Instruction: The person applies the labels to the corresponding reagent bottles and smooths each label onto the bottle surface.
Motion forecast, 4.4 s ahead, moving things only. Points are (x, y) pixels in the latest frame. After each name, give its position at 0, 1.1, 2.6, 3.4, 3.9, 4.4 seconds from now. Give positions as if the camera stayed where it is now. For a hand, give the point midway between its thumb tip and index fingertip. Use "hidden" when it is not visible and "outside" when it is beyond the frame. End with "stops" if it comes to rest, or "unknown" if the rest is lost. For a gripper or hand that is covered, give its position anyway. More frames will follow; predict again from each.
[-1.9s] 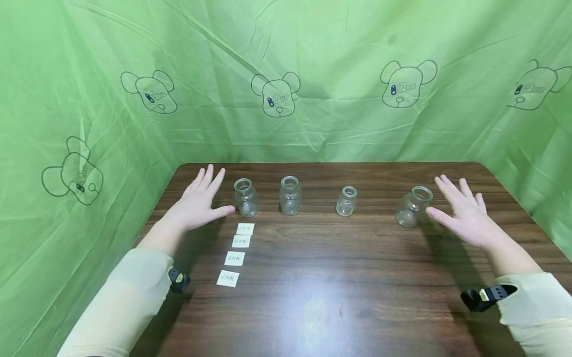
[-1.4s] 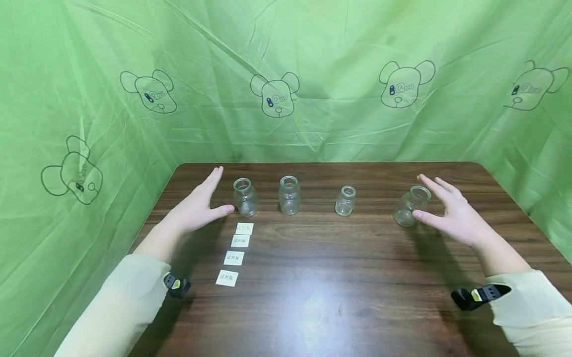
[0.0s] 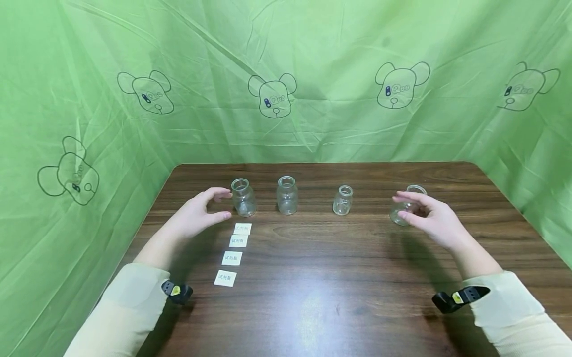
white adhesive label with writing: (243, 228) (243, 228) (242, 228) (245, 224) (253, 222) (262, 225)
left hand: (228, 204) (234, 220) (233, 228) (235, 224) (242, 223) (253, 225)
right hand: (399, 205) (378, 215) (372, 225) (370, 226) (366, 225) (358, 226)

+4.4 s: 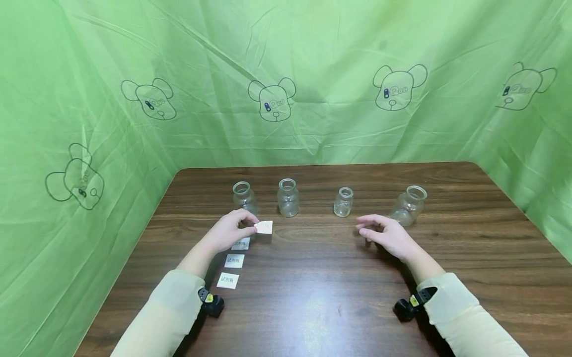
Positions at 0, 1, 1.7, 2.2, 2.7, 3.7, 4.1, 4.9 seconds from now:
white adhesive label with writing: (264, 227) (295, 226) (311, 226) (314, 228) (316, 228) (320, 227) stops
left hand: (255, 227) (287, 226) (303, 227) (306, 229) (310, 231) (318, 231) stops
right hand: (359, 227) (333, 230) (320, 230) (322, 231) (323, 228) (322, 230) stops

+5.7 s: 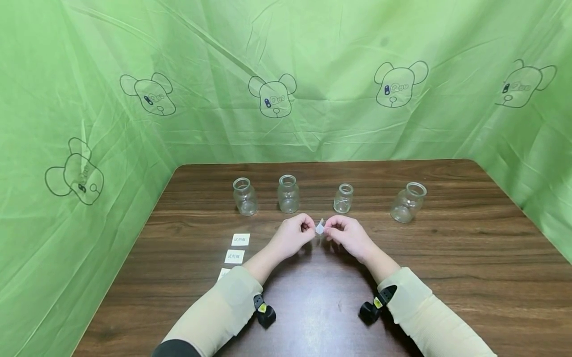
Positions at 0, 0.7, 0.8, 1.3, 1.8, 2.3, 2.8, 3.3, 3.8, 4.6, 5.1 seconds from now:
white adhesive label with writing: (319, 229) (316, 228) (315, 227) (311, 226) (300, 220) (296, 218) (292, 217) (291, 215) (292, 215) (301, 219) (299, 221)
white label backing paper: hidden (323, 228) (323, 228) (337, 226) (361, 228) (377, 236) (375, 249) stops
left hand: (312, 232) (305, 231) (305, 230) (298, 228) (287, 223) (283, 222) (280, 220) (279, 219) (280, 220) (295, 227) (293, 222)
right hand: (325, 232) (330, 233) (332, 232) (347, 229) (370, 233) (387, 240) (389, 239) (369, 226) (330, 224) (303, 221) (303, 223)

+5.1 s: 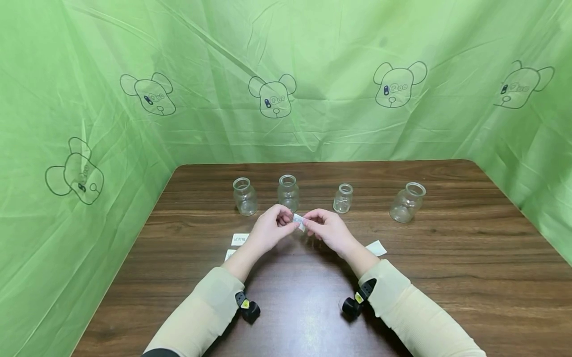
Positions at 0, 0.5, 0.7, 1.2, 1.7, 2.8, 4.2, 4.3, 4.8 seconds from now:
white adhesive label with writing: (299, 221) (294, 227) (292, 226) (283, 224) (271, 221) (249, 213) (244, 209) stops
left hand: (293, 222) (287, 222) (284, 221) (273, 220) (261, 219) (238, 212) (232, 207) stops
right hand: (302, 223) (298, 227) (296, 226) (288, 224) (276, 221) (254, 212) (249, 208) stops

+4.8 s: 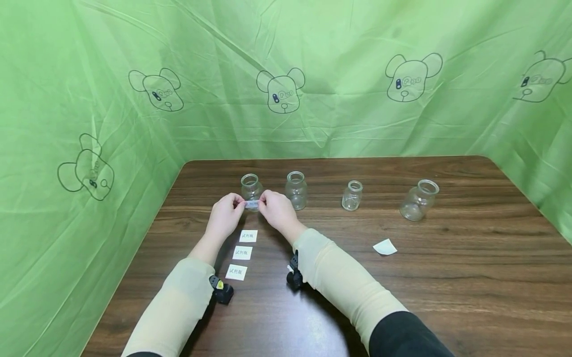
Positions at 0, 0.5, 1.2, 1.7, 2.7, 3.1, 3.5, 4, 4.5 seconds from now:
left hand: (240, 203) (240, 202) (238, 194) (244, 189) (239, 192) stops
right hand: (258, 202) (258, 202) (259, 192) stops

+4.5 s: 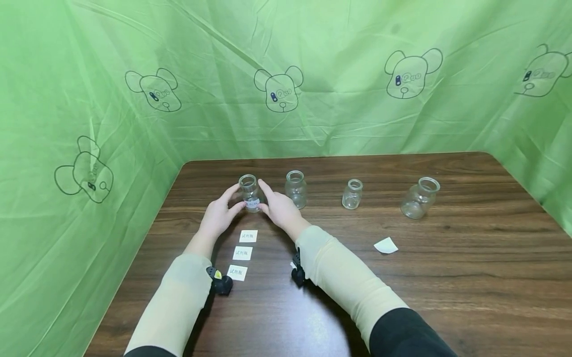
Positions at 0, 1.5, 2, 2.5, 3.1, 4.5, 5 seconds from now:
white adhesive label with writing: (248, 236) (248, 236) (249, 236) (248, 233) (261, 225) (290, 215) (294, 214)
left hand: (240, 194) (241, 226) (242, 237) (242, 234) (253, 226) (283, 217) (288, 218)
right hand: (256, 193) (255, 221) (265, 218) (275, 215) (284, 216) (297, 217) (302, 217)

